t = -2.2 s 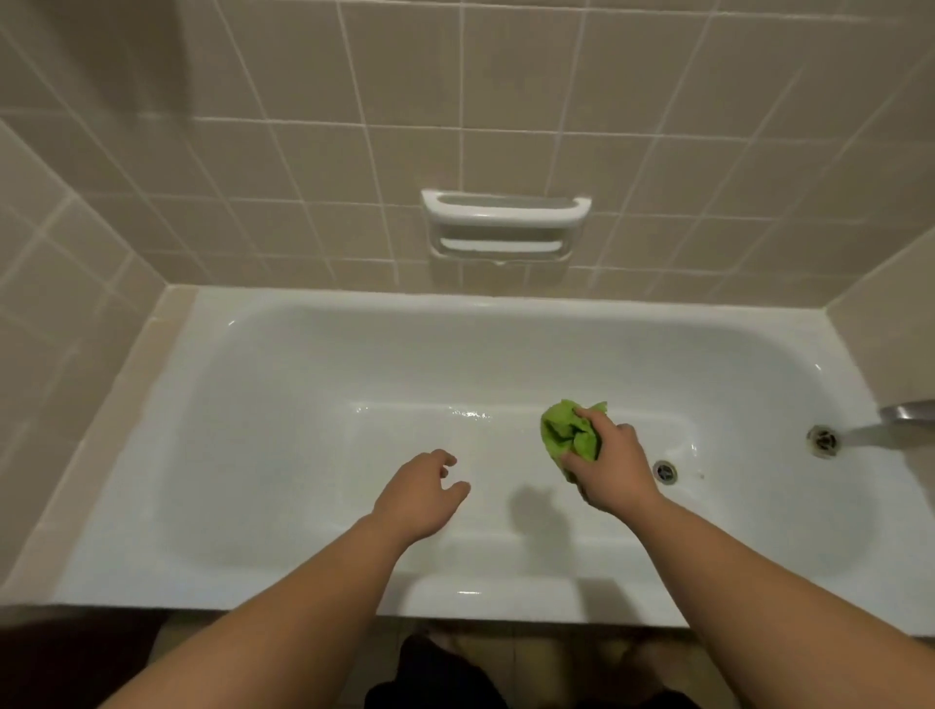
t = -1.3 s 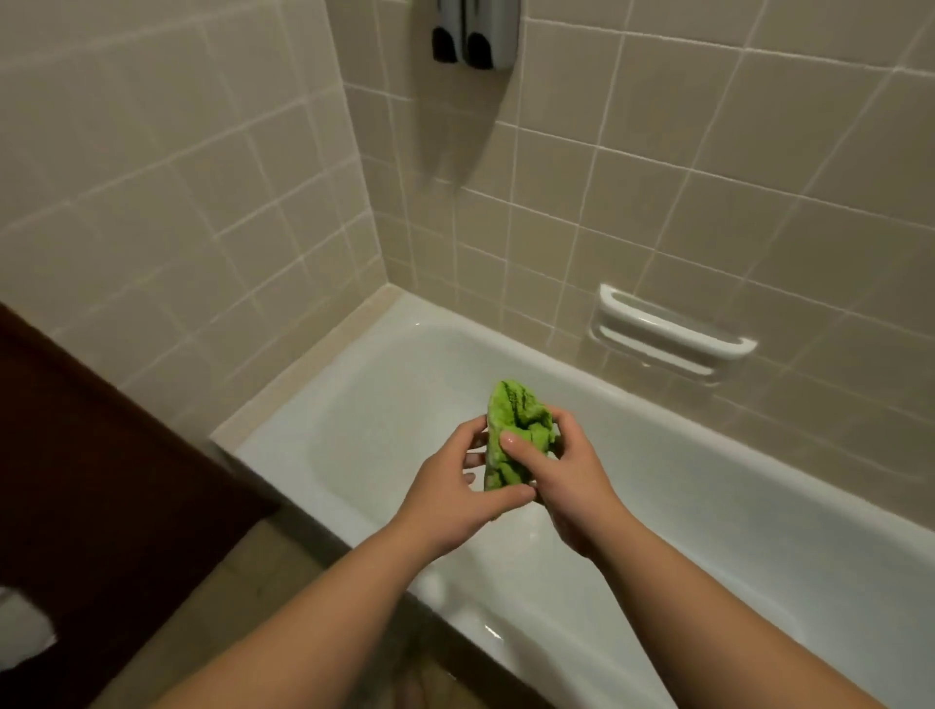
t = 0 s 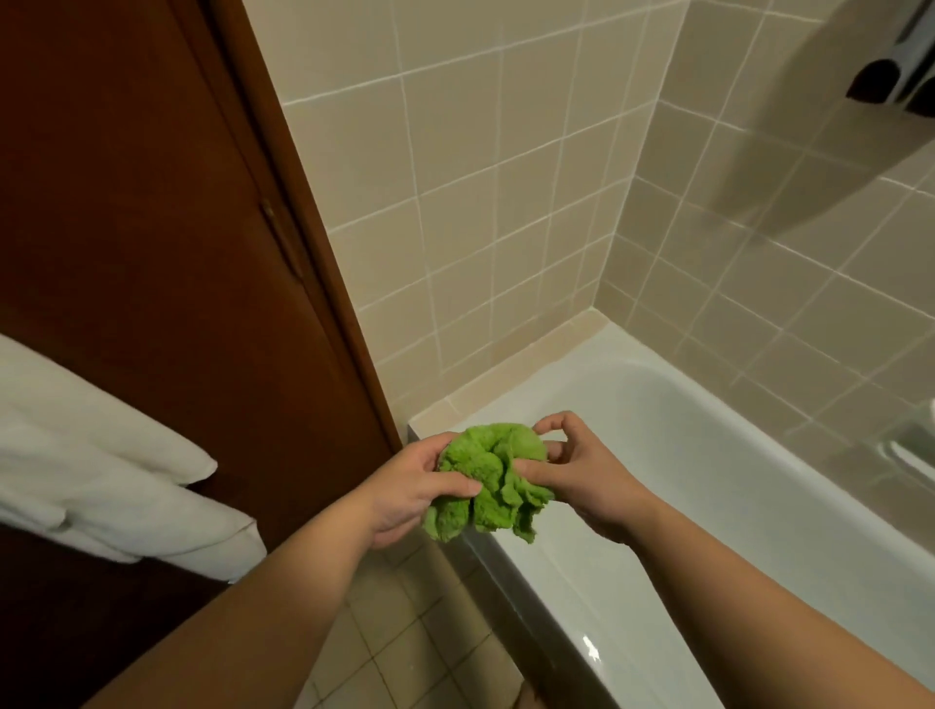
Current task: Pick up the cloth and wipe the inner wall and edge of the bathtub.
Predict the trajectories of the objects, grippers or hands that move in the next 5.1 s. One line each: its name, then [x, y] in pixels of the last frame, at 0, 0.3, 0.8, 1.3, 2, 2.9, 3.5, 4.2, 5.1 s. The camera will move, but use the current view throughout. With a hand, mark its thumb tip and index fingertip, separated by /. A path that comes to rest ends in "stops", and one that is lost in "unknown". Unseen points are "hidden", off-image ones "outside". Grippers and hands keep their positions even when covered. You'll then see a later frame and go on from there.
green cleaning cloth: [491, 477] [472, 443] [417, 458] [398, 494] [433, 477] [418, 454] [425, 468] [436, 486] [430, 490]
left hand: [482, 493]/[490, 454] [456, 439]/[448, 399] [435, 492]/[422, 415] [404, 523]/[405, 466] [446, 490]/[421, 467] [420, 450]/[409, 439] [425, 464]/[412, 453] [436, 480]/[427, 472] [427, 487]/[424, 484]
right hand: [509, 474]/[528, 445] [474, 428]/[482, 432] [401, 449]/[437, 451] [400, 489]/[411, 495] [458, 500]/[482, 462] [463, 503]/[485, 470] [463, 505]/[488, 474] stops

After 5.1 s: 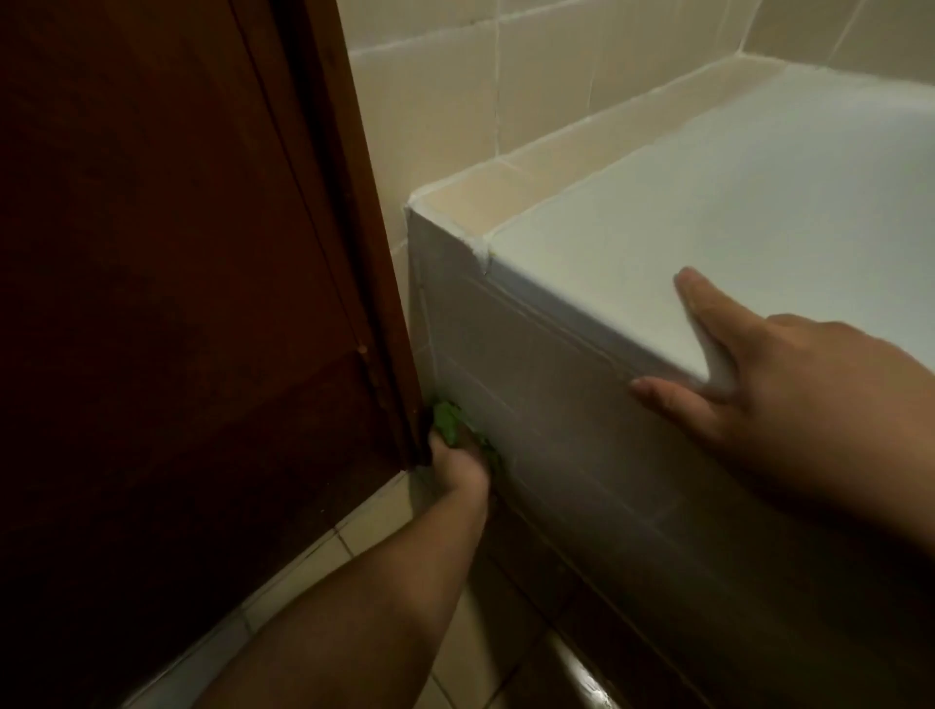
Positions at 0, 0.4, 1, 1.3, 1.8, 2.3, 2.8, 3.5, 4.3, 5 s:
green cleaning cloth: [460, 433] [473, 458] [534, 456] [549, 492] [553, 529] [544, 483] [579, 477] [572, 387] [758, 534] [805, 584]
left hand: [454, 424]/[446, 425] [448, 432]/[441, 443] [525, 449]/[506, 422] [540, 493]/[523, 467] [562, 523]/[527, 503] [553, 483]/[515, 461] [580, 462]/[559, 443] [604, 373]/[537, 354] [798, 535]/[696, 465] [869, 580]/[725, 506]
right hand: [639, 382]/[685, 256] [639, 373]/[693, 254] [747, 439]/[812, 385] [839, 491]/outside [777, 477]/[904, 480] [755, 447]/[867, 443] [915, 555]/outside outside outside outside

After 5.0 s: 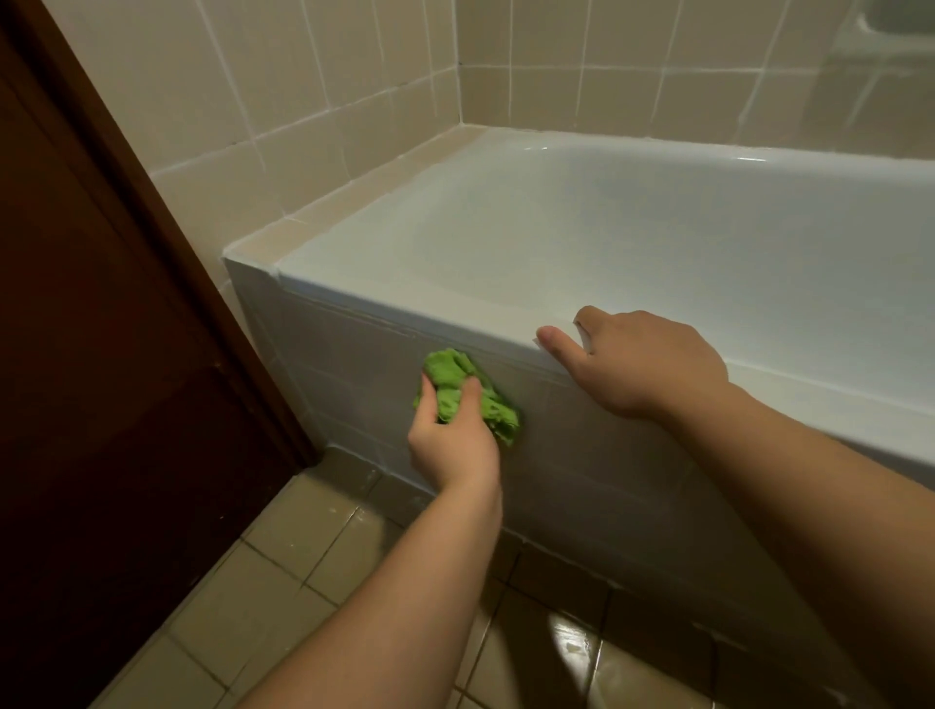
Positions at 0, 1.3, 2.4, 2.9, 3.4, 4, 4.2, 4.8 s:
green cleaning cloth: [466, 393] [475, 471] [517, 519] [510, 468] [550, 439] [599, 450] [593, 437] [621, 441]
left hand: [479, 376]/[429, 371] [473, 470]/[452, 459] [479, 513]/[473, 500] [501, 472]/[477, 456] [551, 426]/[507, 423] [631, 471]/[611, 425] [632, 441]/[593, 407] [649, 430]/[606, 409]
right hand: [546, 328]/[585, 343] [522, 350]/[588, 353] [509, 345]/[572, 350] [570, 380]/[640, 358] [696, 416]/[779, 413] [714, 391]/[785, 406] [742, 394]/[814, 411] [742, 379]/[801, 397]

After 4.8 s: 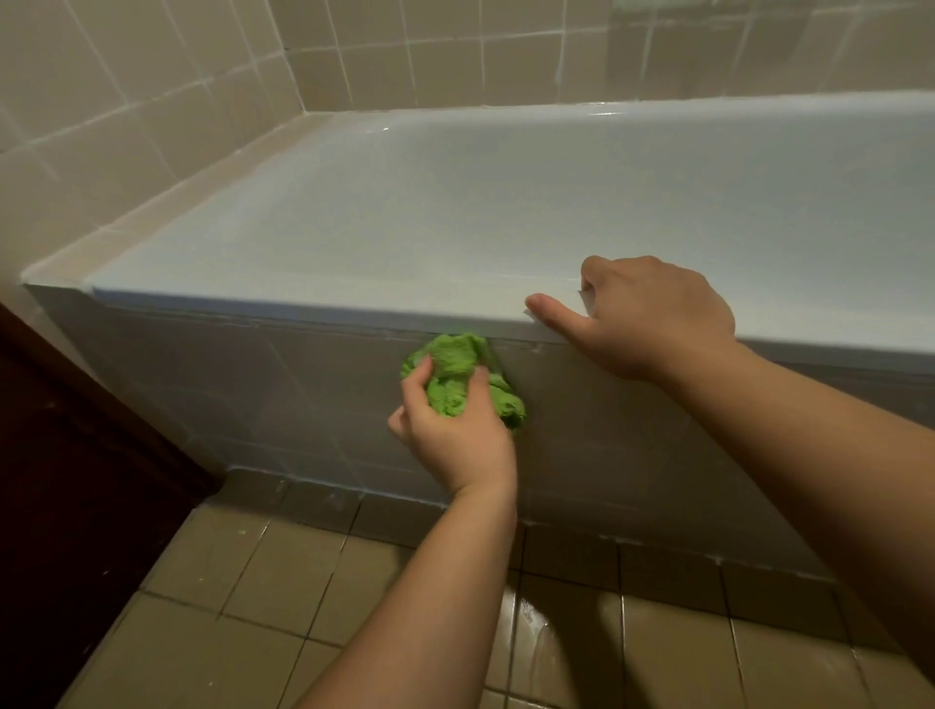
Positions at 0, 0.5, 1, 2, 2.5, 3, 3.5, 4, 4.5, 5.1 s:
green cleaning cloth: [462, 379] [501, 424] [465, 462] [460, 487] [490, 496] [521, 506] [468, 397] [529, 278] [509, 278] [516, 275]
left hand: [485, 363]/[441, 352] [521, 421]/[485, 396] [471, 460]/[435, 450] [463, 476]/[435, 480] unknown
right hand: [537, 296]/[598, 304] [535, 294]/[595, 306] [522, 291]/[575, 299] [506, 289]/[560, 292] [503, 285]/[551, 290] [497, 283]/[540, 288] [538, 300]/[551, 300] [618, 289]/[599, 284] [524, 258]/[529, 189] [504, 302]/[537, 247]

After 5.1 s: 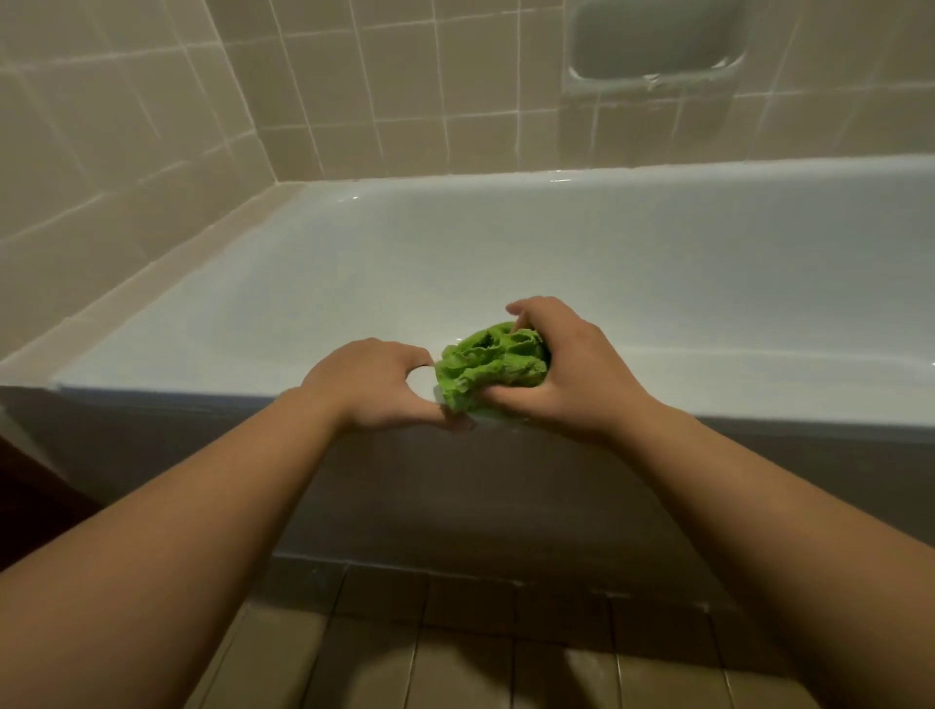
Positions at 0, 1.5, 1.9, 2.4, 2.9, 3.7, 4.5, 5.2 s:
green cleaning cloth: [491, 365] [606, 469] [596, 477] [588, 483] [622, 465] [608, 474] [600, 486] [595, 469]
left hand: [472, 416]/[434, 392] [512, 416]/[491, 380] [515, 418]/[492, 383] [518, 419]/[497, 373] [529, 398]/[503, 375] [534, 396]/[504, 382] [545, 396]/[508, 384] [554, 396]/[518, 376]
right hand: [481, 393]/[509, 337] [567, 460]/[642, 471] [579, 466]/[622, 449] [564, 464]/[625, 463] [610, 444]/[666, 460] [592, 450]/[646, 471] [595, 460]/[635, 482] [580, 443]/[624, 467]

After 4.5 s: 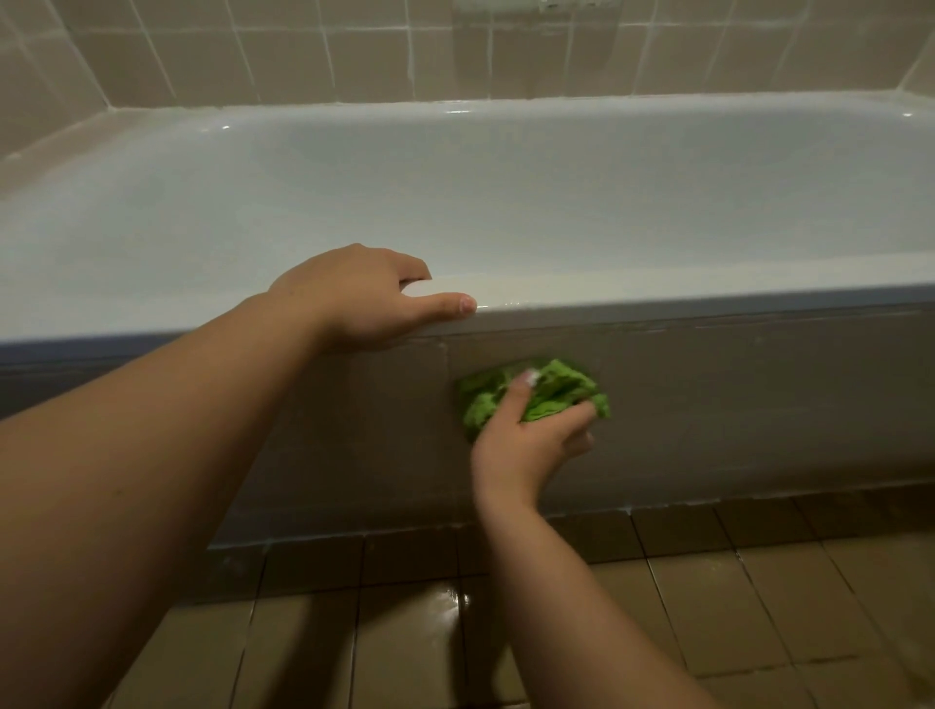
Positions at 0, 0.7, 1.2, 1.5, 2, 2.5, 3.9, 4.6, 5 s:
green cleaning cloth: [533, 396] [527, 377] [494, 380] [505, 413] [495, 373] [538, 370] [521, 386] [519, 419] [526, 449]
left hand: [471, 294]/[428, 301] [481, 294]/[439, 292] [482, 295]/[435, 289] [494, 296]/[442, 306] [495, 299]/[448, 298] [495, 295]/[449, 294] [497, 295]/[442, 288] [497, 296]/[441, 291] [489, 294]/[438, 295]
right hand: [527, 368]/[565, 388] [511, 350]/[554, 373] [487, 351]/[532, 373] [522, 387]/[566, 417] [469, 355]/[527, 363] [524, 340]/[576, 361] [503, 361]/[555, 363] [500, 404]/[554, 411] [511, 441]/[588, 423]

